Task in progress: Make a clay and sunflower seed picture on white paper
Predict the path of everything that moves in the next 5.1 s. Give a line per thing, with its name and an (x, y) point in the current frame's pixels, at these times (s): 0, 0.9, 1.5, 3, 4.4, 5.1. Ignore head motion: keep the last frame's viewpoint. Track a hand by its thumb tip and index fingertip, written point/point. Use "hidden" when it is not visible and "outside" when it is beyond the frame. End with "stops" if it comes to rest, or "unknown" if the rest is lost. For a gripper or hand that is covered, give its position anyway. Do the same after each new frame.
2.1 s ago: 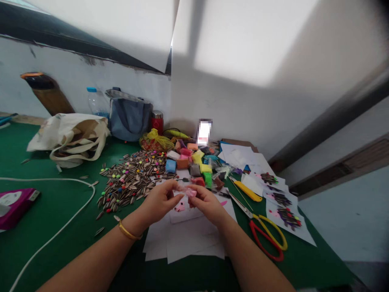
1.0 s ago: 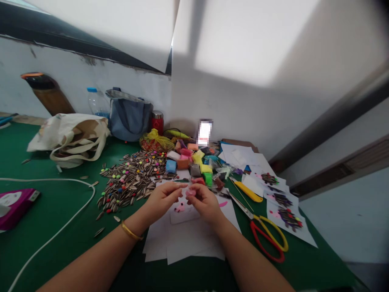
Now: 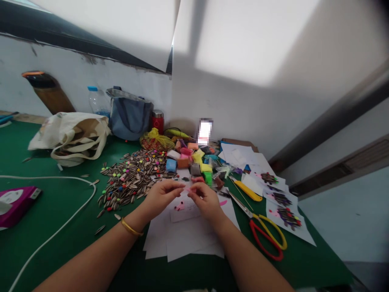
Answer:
small clear packet of pale pink clay: (188, 190) (239, 177) hidden hidden hidden hidden
clear packet of dark red clay: (198, 180) (198, 180) (199, 181) (190, 193) (186, 193) (187, 191)
left hand: (183, 190)/(184, 187) (183, 216)/(188, 191) (179, 215)/(188, 190) (185, 194)/(180, 188) (183, 196)/(183, 193) (183, 189)/(182, 190)
right hand: (189, 193)/(189, 191) (240, 179)/(238, 179) (207, 182)/(205, 174) (191, 193)/(191, 198) (193, 185)/(189, 195) (191, 188)/(188, 195)

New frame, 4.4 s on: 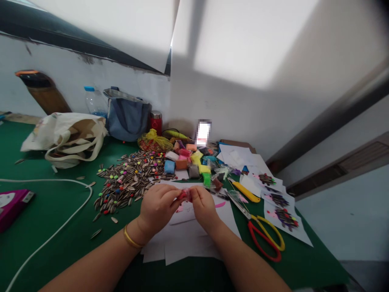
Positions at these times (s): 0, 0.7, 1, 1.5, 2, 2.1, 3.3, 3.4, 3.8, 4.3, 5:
clear packet of dark red clay: (185, 195) (186, 193) (189, 197) (190, 197) (196, 178) stops
left hand: (182, 198)/(182, 195) (182, 191)/(181, 193) (182, 193)/(183, 190) (185, 199)/(183, 188) (181, 188)/(180, 186) (182, 189)/(178, 190) unknown
right hand: (192, 187)/(188, 197) (190, 191)/(187, 197) (181, 202)/(184, 197) (189, 191)/(189, 202) (198, 185)/(197, 175) (196, 185)/(197, 173) (155, 245)/(150, 207) (162, 229)/(160, 196) (166, 220)/(170, 184) (184, 197)/(181, 193) (183, 196)/(180, 195)

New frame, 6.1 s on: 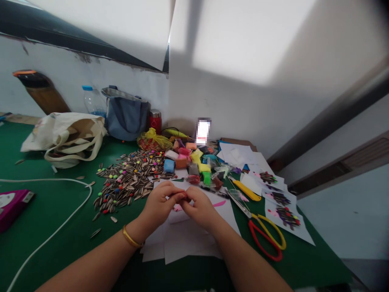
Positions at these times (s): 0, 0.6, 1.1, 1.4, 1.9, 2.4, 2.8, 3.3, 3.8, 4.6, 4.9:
left hand: (183, 194)/(185, 195) (180, 191)/(183, 193) (183, 193)/(187, 191) (182, 193)/(186, 193) (179, 189)/(182, 187) (180, 191)/(185, 186) (180, 191)/(185, 186) (179, 190)/(182, 192) (182, 192)/(185, 189) (185, 194)/(181, 195) (184, 193)/(183, 193)
right hand: (180, 200)/(181, 205) (178, 201)/(176, 200) (182, 198)/(178, 199) (181, 199)/(181, 202) (183, 197)/(179, 197) (185, 196)/(180, 197) (183, 198)/(180, 198) (183, 198)/(180, 198) (185, 197)/(182, 196) (186, 194)/(183, 195) (182, 198)/(182, 200)

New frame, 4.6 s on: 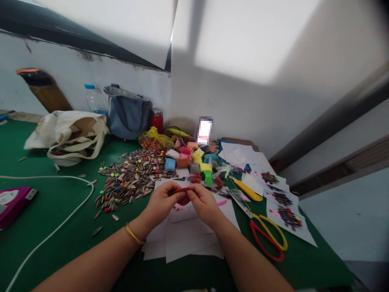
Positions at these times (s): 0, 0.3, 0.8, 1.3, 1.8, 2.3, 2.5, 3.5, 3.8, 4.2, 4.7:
left hand: (186, 193)/(183, 194) (185, 191)/(184, 192) (188, 194)/(185, 195) (185, 192)/(184, 195) (184, 190)/(185, 186) (184, 191)/(184, 192) (183, 189)/(184, 189) (184, 188)/(181, 189) (184, 189)/(183, 190) (184, 189)/(182, 192) (183, 186)/(180, 188)

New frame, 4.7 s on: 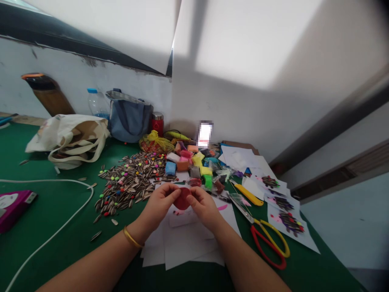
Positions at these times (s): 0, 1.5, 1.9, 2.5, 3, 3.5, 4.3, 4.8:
right hand: (188, 195)/(187, 197) (182, 199)/(182, 200) (191, 187)/(188, 189) (189, 196)/(188, 199) (190, 195)/(188, 200) (189, 196)/(188, 197) (185, 201)/(183, 200) (186, 199)/(184, 195)

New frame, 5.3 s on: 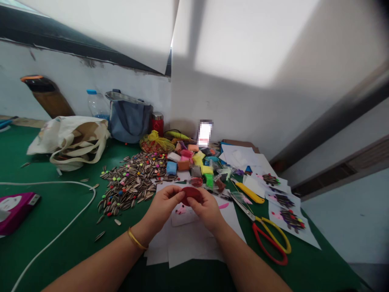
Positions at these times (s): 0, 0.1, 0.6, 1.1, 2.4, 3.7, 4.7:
piece of dark red clay: (191, 196) (190, 196) (187, 201) (190, 200) (189, 197) (186, 191) (177, 189)
scissors with red and yellow handles: (255, 218) (255, 218) (255, 218) (255, 218) (255, 218) (255, 218) (265, 223)
left hand: (187, 193)/(185, 194) (187, 193)/(184, 197) (187, 193)/(184, 194) (188, 194)/(184, 196) (186, 192)/(186, 192) (186, 191)/(183, 190) (183, 188)/(181, 181)
right hand: (188, 198)/(186, 193) (186, 200)/(186, 193) (188, 198)/(188, 196) (188, 200)/(187, 196) (190, 194)/(190, 193) (198, 193)/(194, 187) (274, 236)/(268, 218)

